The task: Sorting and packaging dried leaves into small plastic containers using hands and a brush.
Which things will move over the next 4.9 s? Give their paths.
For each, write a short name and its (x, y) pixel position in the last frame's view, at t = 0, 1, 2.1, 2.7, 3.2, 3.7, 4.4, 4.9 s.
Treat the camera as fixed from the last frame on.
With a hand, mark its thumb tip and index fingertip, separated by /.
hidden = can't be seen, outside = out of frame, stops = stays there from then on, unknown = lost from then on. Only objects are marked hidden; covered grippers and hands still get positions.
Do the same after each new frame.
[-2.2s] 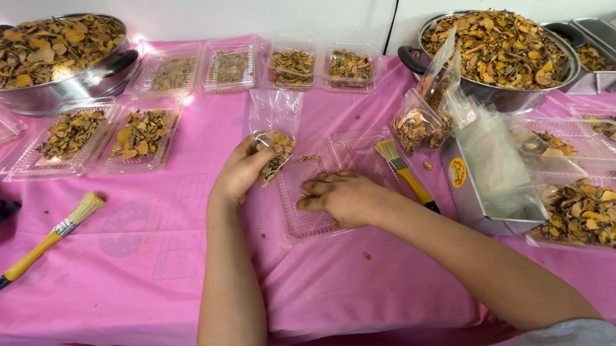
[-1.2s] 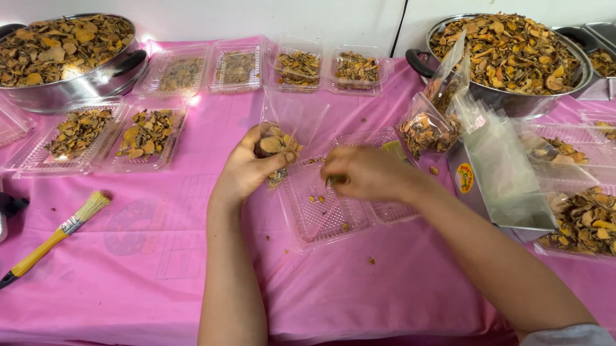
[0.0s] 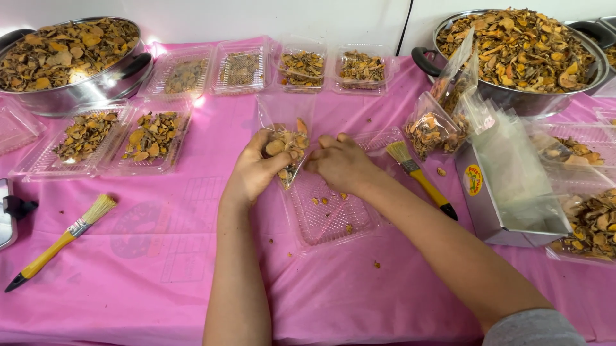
small clear bag of dried leaves: (286, 142) (290, 142) (291, 141) (291, 142) (294, 148) (294, 144) (295, 148) (296, 149)
left hand: (293, 157)/(289, 132) (295, 160)/(288, 131) (295, 159)/(289, 131) (296, 159)/(289, 136) (314, 169)/(304, 138) (302, 164)/(295, 136) (298, 168)/(293, 145) (296, 170)/(291, 144)
right hand: (322, 170)/(315, 174) (331, 167)/(335, 171) (338, 198)/(343, 197) (342, 187)/(348, 194) (333, 114)/(330, 108) (351, 164)/(348, 164) (346, 203)/(352, 206) (337, 207)/(344, 210)

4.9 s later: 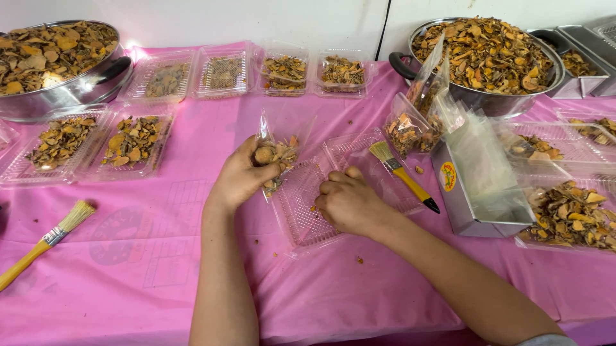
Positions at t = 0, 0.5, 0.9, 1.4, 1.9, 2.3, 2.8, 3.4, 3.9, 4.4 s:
small clear bag of dried leaves: (278, 153) (278, 152) (278, 153) (285, 159) (284, 160) (280, 163) (256, 140) (303, 157) (323, 157) (322, 145)
left hand: (279, 173)/(273, 148) (280, 172)/(274, 148) (280, 173)/(272, 146) (296, 179)/(288, 153) (289, 178)/(284, 148) (285, 167)/(281, 145) (249, 140)/(247, 129) (292, 159)/(293, 143) (316, 163)/(316, 148) (324, 158)/(311, 134)
right hand: (320, 209)/(327, 212) (319, 197)/(316, 196) (315, 213)/(319, 212) (343, 131)/(339, 125) (333, 155)/(330, 151) (340, 156)/(335, 152) (322, 191)/(325, 192) (366, 111)/(368, 107) (352, 123)/(360, 117) (345, 122)/(355, 128)

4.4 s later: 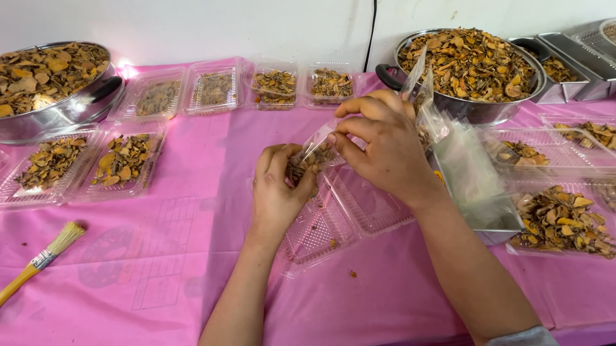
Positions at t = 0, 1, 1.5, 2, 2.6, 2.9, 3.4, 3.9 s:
small clear bag of dried leaves: (310, 160) (326, 167) (325, 168) (322, 163) (320, 154) (316, 154) (306, 152) (304, 150)
left hand: (313, 172)/(299, 148) (335, 190)/(308, 140) (334, 190)/(311, 142) (331, 183)/(303, 138) (329, 180)/(293, 133) (324, 177)/(287, 131) (316, 171)/(276, 130) (316, 176)/(276, 128)
right hand: (331, 136)/(341, 142) (332, 163)/(348, 150) (331, 169)/(350, 150) (345, 167)/(349, 148) (341, 151)/(344, 146) (340, 144)/(343, 140) (334, 155)/(337, 154) (335, 152)/(336, 153)

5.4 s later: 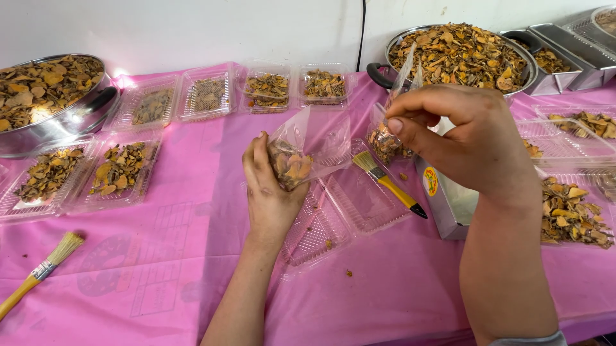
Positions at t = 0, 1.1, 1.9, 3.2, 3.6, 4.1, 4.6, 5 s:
small clear bag of dried leaves: (298, 158) (299, 159) (299, 158) (332, 158) (333, 180) (313, 180) (291, 168) (294, 166)
left hand: (307, 175)/(263, 135) (304, 175)/(264, 135) (305, 179)/(265, 135) (334, 186)/(292, 136) (312, 170)/(314, 154) (282, 158)/(288, 161) (248, 154)/(256, 153) (257, 156)/(246, 147)
right hand: (393, 123)/(389, 120) (373, 131)/(370, 128) (372, 131)/(371, 130) (355, 130)/(354, 129) (339, 156)/(337, 154) (328, 146)/(325, 130) (314, 143)/(312, 113) (320, 129)/(321, 106)

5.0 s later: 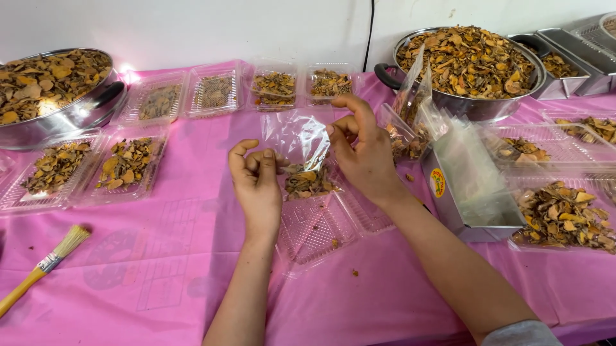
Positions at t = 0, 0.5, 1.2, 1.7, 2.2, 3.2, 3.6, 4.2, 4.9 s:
small clear bag of dried leaves: (303, 163) (306, 157) (304, 174) (349, 104) (366, 112) (376, 107) stops
open clear plastic clamshell container: (338, 204) (338, 204) (338, 204) (338, 204) (338, 204) (332, 199) (325, 197) stops
left hand: (266, 153)/(255, 144) (280, 158)/(274, 138) (284, 156)/(287, 153) (280, 158)/(272, 144) (285, 161)/(283, 149) (270, 197)/(252, 175) (258, 176)/(246, 158) (259, 164)/(248, 148) (256, 171)/(247, 159)
right hand: (331, 127)/(333, 104) (331, 138)/(319, 123) (318, 160)/(319, 142) (367, 85)/(361, 62) (375, 90)/(380, 90) (385, 189)/(388, 173) (381, 193)/(386, 177) (384, 194)/(387, 173) (387, 183)/(391, 165)

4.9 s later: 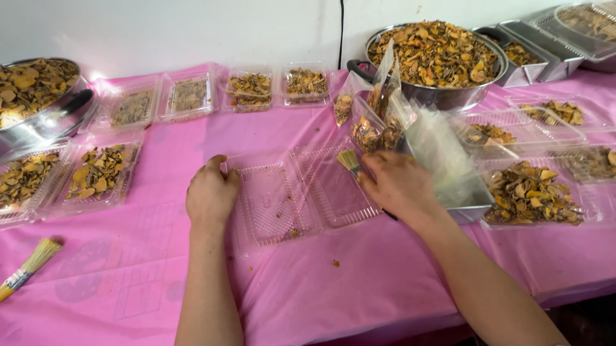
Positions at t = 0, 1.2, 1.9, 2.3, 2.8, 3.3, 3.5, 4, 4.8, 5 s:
open clear plastic clamshell container: (303, 193) (298, 194) (294, 199) (298, 200) (298, 200) (298, 200) (298, 200) (285, 196) (289, 193) (295, 190)
yellow-handled brush: (365, 182) (366, 156) (334, 164) (322, 172) (262, 167) (297, 195) (315, 213) (300, 207) (303, 207) (308, 205)
small clear bag of dried leaves: (366, 129) (366, 129) (366, 129) (366, 129) (350, 131) (359, 129) (367, 131) stops
left hand: (233, 173)/(223, 162) (224, 170)/(217, 157) (234, 176)/(220, 161) (319, 182)/(316, 187) (254, 150)/(263, 166) (297, 183)/(294, 193) (319, 202)/(310, 210) (309, 197)/(296, 204) (311, 196)/(301, 203) (317, 195)/(306, 201)
right hand: (362, 177)/(365, 160) (366, 170)/(367, 150) (346, 178)/(338, 168) (334, 190)/(325, 173) (340, 175)/(346, 152) (358, 144)/(376, 127) (361, 149)/(380, 131) (353, 156)/(375, 128) (360, 180)/(377, 150) (359, 178)/(382, 147)

